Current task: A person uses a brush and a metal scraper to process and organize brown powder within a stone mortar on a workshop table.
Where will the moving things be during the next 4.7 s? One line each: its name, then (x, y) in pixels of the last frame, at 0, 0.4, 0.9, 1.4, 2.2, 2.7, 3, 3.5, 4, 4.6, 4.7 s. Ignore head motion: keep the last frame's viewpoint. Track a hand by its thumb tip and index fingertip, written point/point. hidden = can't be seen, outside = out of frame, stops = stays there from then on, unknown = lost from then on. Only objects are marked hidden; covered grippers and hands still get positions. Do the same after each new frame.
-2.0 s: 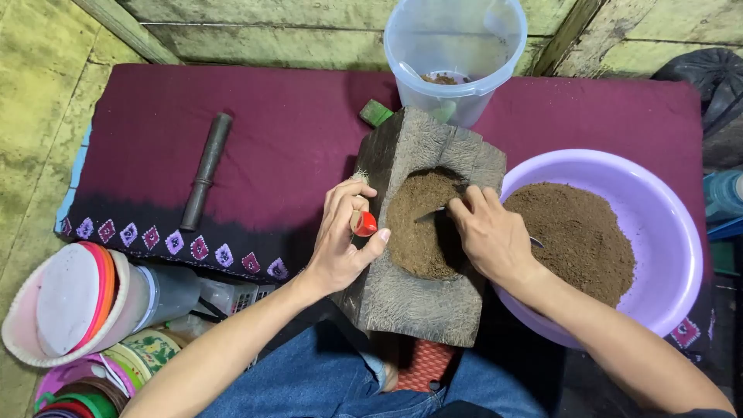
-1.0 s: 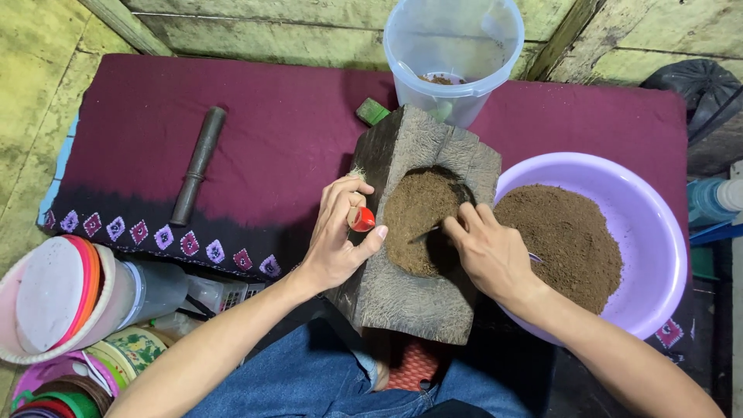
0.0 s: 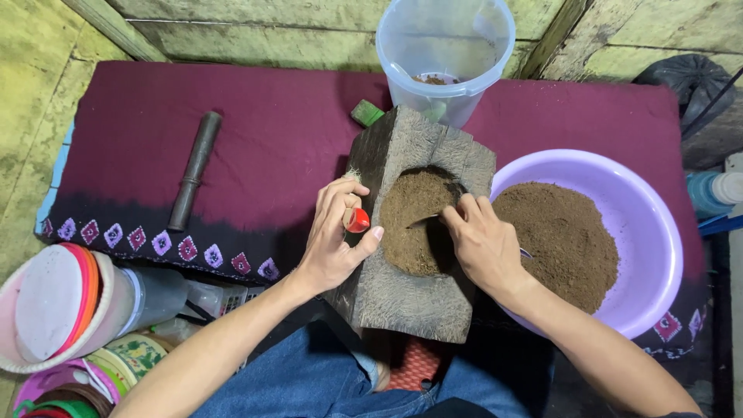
wooden paintbrush with red-tipped handle: (353, 214) (353, 214) (352, 213) (352, 212) (351, 212) (350, 213) (348, 209) (334, 217) (451, 223) (487, 231) (472, 231)
metal spoon: (440, 217) (442, 229) (439, 244) (445, 223) (437, 242) (432, 252) (429, 253) (463, 227) (564, 240) (577, 250) (577, 254)
left hand: (384, 230)/(359, 220) (383, 230)/(358, 220) (383, 231)/(357, 220) (383, 230)/(356, 220) (383, 230)/(356, 220) (383, 230)/(355, 220) (383, 230)/(353, 219) (390, 222)/(367, 199) (446, 256)/(450, 232) (484, 257)/(490, 230) (480, 239)/(489, 213)
right hand: (450, 220)/(455, 225) (448, 232)/(460, 237) (451, 242)/(452, 247) (461, 222)/(459, 225) (454, 235)/(451, 242) (442, 260)/(450, 257) (440, 269)/(452, 265) (462, 233)/(469, 244) (560, 242)/(571, 258) (579, 254)/(586, 246) (578, 257)/(584, 248)

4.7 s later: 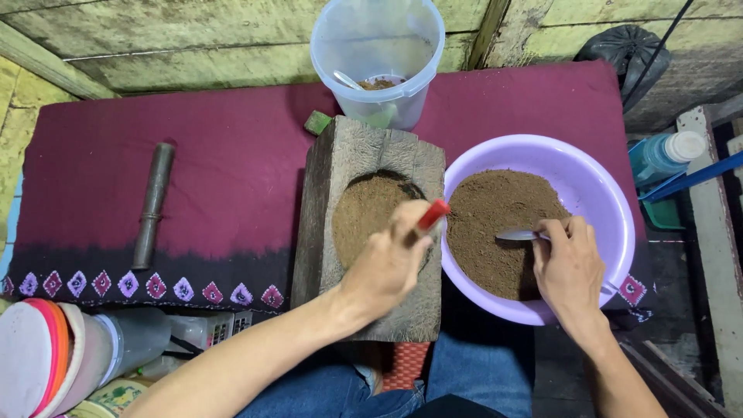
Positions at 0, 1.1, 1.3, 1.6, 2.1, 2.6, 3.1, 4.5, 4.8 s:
wooden paintbrush with red-tipped handle: (418, 232) (466, 259) (513, 264) (522, 223) (536, 235) (509, 213) (541, 256) (310, 242) (313, 249)
metal spoon: (534, 236) (509, 257) (512, 272) (573, 273) (580, 275) (581, 275) (578, 274) (477, 228) (500, 264)
left hand: (427, 239)/(431, 212) (453, 277)/(475, 247) (467, 276)/(504, 266) (489, 245)/(497, 236) (512, 245)/(512, 241) (500, 240)/(505, 215) (528, 260)/(526, 249) (320, 240)/(323, 247) (322, 247)/(321, 257)
right hand: (535, 239)/(539, 229) (520, 265)/(516, 255) (535, 272)/(534, 261) (584, 287)/(580, 274) (590, 285)/(586, 276) (592, 285)/(586, 278) (594, 287)/(587, 278) (418, 200)/(410, 189) (429, 247)/(426, 243)

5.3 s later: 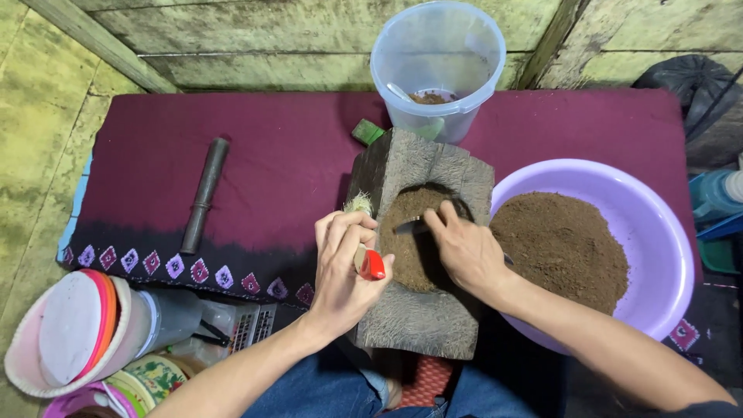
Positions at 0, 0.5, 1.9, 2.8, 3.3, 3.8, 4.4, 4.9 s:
metal spoon: (420, 224) (417, 197) (426, 194) (416, 194) (414, 194) (412, 199) (406, 225) (408, 222)
right hand: (441, 229)/(432, 226) (440, 212)/(430, 206) (445, 205)/(443, 199) (441, 201)/(431, 191) (441, 205)/(429, 195) (428, 211)/(424, 197) (425, 225)/(418, 218) (426, 226)/(422, 216)

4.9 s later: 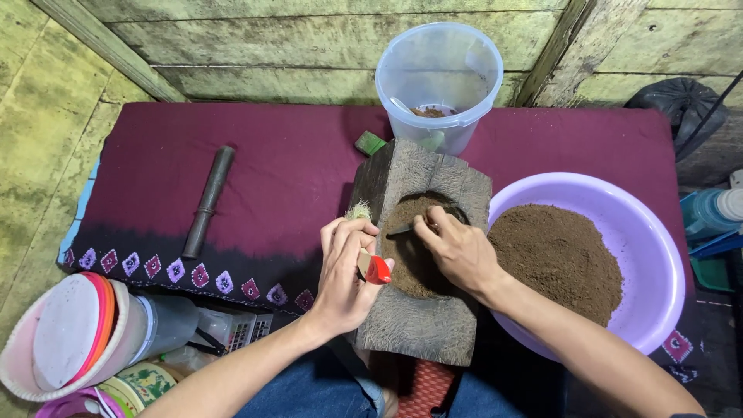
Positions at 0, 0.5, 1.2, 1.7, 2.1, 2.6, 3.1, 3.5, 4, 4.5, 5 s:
metal spoon: (409, 230) (417, 228) (417, 212) (421, 226) (414, 246) (422, 221) (430, 200) (426, 252) (426, 247) (411, 225) (419, 208)
right hand: (427, 234)/(423, 225) (430, 234)/(427, 228) (427, 230)/(431, 219) (433, 238)/(435, 232) (430, 255)/(426, 250) (447, 230)/(440, 219) (455, 217)/(450, 207) (449, 263)/(443, 249) (446, 253)/(440, 245) (412, 234)/(422, 232) (421, 209)/(436, 218)

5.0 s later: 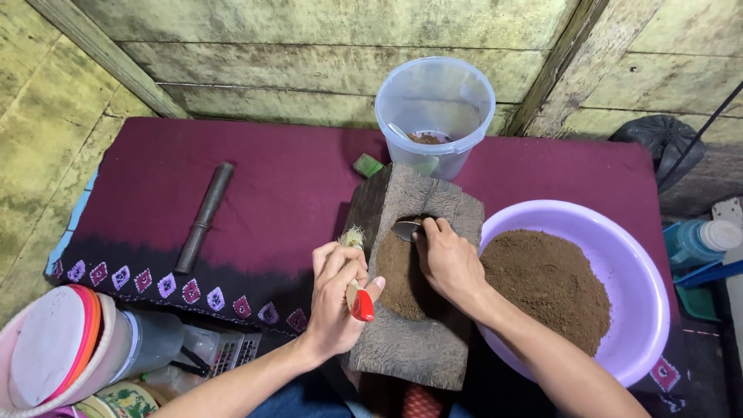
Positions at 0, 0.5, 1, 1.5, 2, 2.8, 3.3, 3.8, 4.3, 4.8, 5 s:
metal spoon: (413, 230) (416, 248) (406, 281) (411, 230) (427, 248) (428, 238) (422, 284) (419, 238) (427, 243) (427, 281) (434, 233)
right hand: (415, 231)/(429, 240) (428, 259)/(431, 254) (410, 282)/(417, 277) (427, 239)/(425, 236) (439, 253)/(446, 247) (447, 251)/(442, 231) (442, 292)/(431, 285) (443, 254)/(434, 242) (448, 258)/(440, 240) (444, 291)/(441, 277) (452, 246)/(449, 228)

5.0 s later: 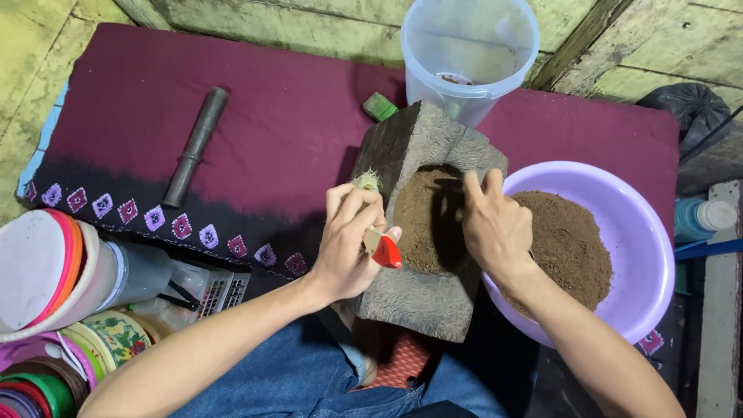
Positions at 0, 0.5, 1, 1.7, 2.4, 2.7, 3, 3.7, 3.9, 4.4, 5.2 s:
metal spoon: (455, 186) (449, 236) (448, 191) (445, 183) (447, 185) (437, 229) (456, 192) (461, 190) (451, 194) (456, 188) (440, 178)
right hand: (474, 202)/(473, 182) (468, 238)/(459, 228) (471, 208)/(464, 187) (471, 203)/(464, 180) (469, 204)/(466, 182) (460, 243)/(451, 231) (472, 207)/(479, 186) (485, 203)/(477, 188) (476, 207)/(466, 192) (479, 203)/(470, 184) (462, 204)/(452, 185)

